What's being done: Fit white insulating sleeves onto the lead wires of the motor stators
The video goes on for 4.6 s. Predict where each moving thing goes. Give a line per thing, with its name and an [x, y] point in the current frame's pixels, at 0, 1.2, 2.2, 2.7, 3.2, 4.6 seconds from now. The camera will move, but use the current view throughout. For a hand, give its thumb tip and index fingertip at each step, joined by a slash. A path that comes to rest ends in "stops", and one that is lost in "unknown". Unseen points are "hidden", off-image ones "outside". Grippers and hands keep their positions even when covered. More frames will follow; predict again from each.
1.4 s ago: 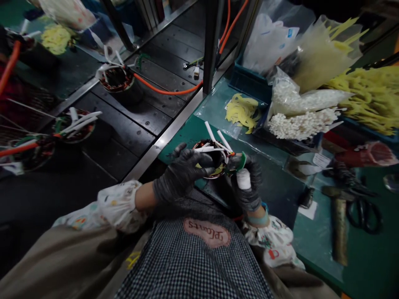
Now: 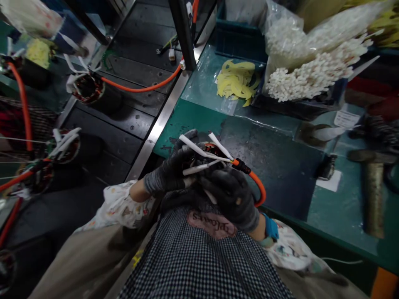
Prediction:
motor stator with orange cable: [204, 162] [212, 165] [224, 160] [222, 157] [208, 136] [210, 138]
green curved circuit board: hidden hidden hidden [210, 175] [207, 150] [215, 149]
left hand: [199, 176]/[201, 146] [211, 193]/[212, 155] [219, 173]/[226, 140] [222, 174]/[225, 142] [203, 148]/[206, 111] [212, 155]/[208, 152]
right hand: [209, 182]/[198, 180] [215, 176]/[213, 158] [228, 171]/[225, 162] [226, 169]/[226, 159] [212, 139]/[207, 138] [375, 111]/[386, 118]

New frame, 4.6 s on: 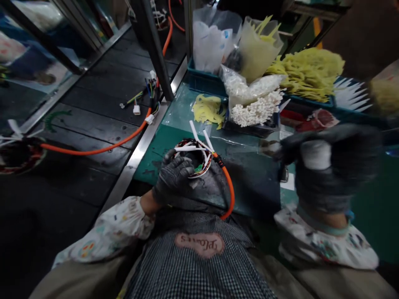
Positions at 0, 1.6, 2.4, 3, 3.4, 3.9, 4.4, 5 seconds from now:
green curved circuit board: [199, 169] [200, 168] hidden hidden [197, 171] [189, 172] [201, 170] [203, 164]
left hand: [196, 175]/[193, 172] [200, 177]/[196, 173] [201, 174]/[202, 172] [201, 174]/[199, 174] [201, 174]/[202, 170] [178, 170]/[192, 172] [175, 172]/[186, 173] [198, 173]/[190, 172]
right hand: [292, 138]/[299, 141] [231, 211]/[217, 202] [196, 158]/[191, 160] [199, 166]/[196, 166] [198, 184]/[194, 188] [198, 153]/[199, 142] [203, 144]/[200, 133] [233, 116]/[233, 114]

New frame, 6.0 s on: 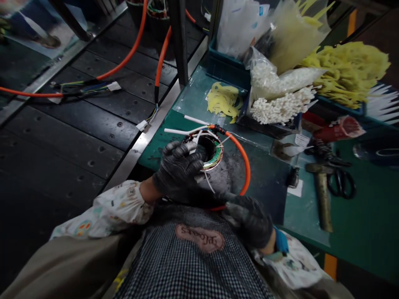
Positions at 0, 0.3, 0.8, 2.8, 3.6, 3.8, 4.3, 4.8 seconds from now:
motor stator with orange cable: [204, 152] [204, 152] [202, 154] hidden [207, 170] [207, 173] [210, 169] [227, 166]
green curved circuit board: [215, 156] [213, 158] hidden hidden [216, 179] [215, 182] hidden hidden
small white glue bottle: [291, 149] [291, 149] [291, 149] [293, 137] [220, 196] [219, 198] [225, 195] [250, 189]
white tying string: [209, 184] [206, 177] [206, 174] hidden [211, 208] [212, 211] [214, 208] [225, 202]
right hand: [211, 210]/[202, 202] [202, 164]/[208, 151] [207, 159]/[203, 158] [280, 143]/[289, 140] [215, 199]/[217, 181] [212, 199]/[211, 183] [216, 194]/[215, 183] [236, 188]/[235, 173]

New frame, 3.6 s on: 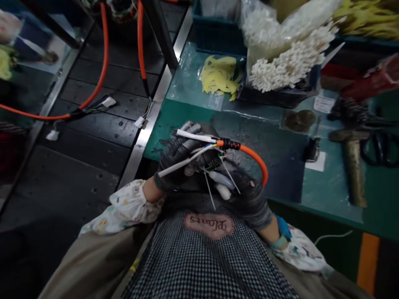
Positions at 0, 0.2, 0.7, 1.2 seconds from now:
motor stator with orange cable: [203, 154] [203, 157] [207, 153] [227, 148]
small white glue bottle: [221, 179] [220, 181] [225, 177] [251, 168]
white tying string: [209, 191] [211, 193] [214, 190] [228, 185]
left hand: [200, 164]/[208, 138] [201, 173]/[208, 146] [205, 169]/[212, 143] [237, 149]/[244, 128]
right hand: [219, 183]/[217, 165] [215, 183]/[211, 167] [218, 178]/[215, 166] [238, 169]/[235, 154]

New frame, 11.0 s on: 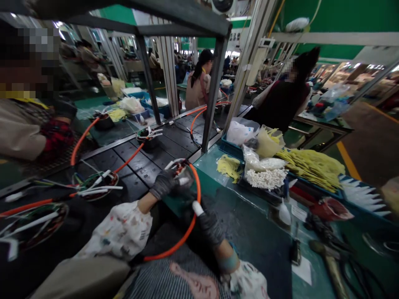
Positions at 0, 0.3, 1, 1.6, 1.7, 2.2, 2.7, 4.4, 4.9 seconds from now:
motor stator with orange cable: [180, 177] [204, 201] [207, 205] [207, 205] [207, 205] [214, 202] [209, 202] [211, 200] [208, 207]
green curved circuit board: hidden hidden hidden hidden hidden [247, 228] [251, 221] [234, 202] [245, 207]
yellow curved insulation piece: hidden hidden hidden hidden hidden hidden hidden [218, 153] [213, 217]
left hand: [188, 168]/[183, 167] [210, 218]/[210, 209] [197, 197]/[200, 209] [227, 198]/[227, 191] [235, 196]/[236, 190] [230, 209]/[232, 210] [230, 219]/[236, 213] [217, 159]/[214, 158] [201, 226]/[212, 219]
right hand: [194, 204]/[192, 195] [239, 220]/[237, 207] unknown

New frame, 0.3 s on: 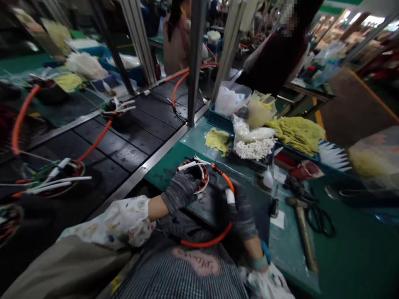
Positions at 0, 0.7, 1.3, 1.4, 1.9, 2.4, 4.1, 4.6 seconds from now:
motor stator with orange cable: [193, 177] [196, 181] [197, 180] [196, 181] [203, 178] [198, 178] [200, 177] [198, 181]
green curved circuit board: hidden hidden hidden hidden [236, 197] [239, 191] [223, 176] [234, 179]
yellow curved insulation piece: hidden hidden hidden hidden hidden hidden [206, 126] [203, 190]
left hand: [200, 192]/[200, 183] [186, 174]/[189, 185] [216, 171]/[216, 165] [224, 169]/[225, 163] [220, 182]/[221, 183] [219, 192]/[225, 185] [205, 133]/[201, 132] [192, 200]/[202, 193]

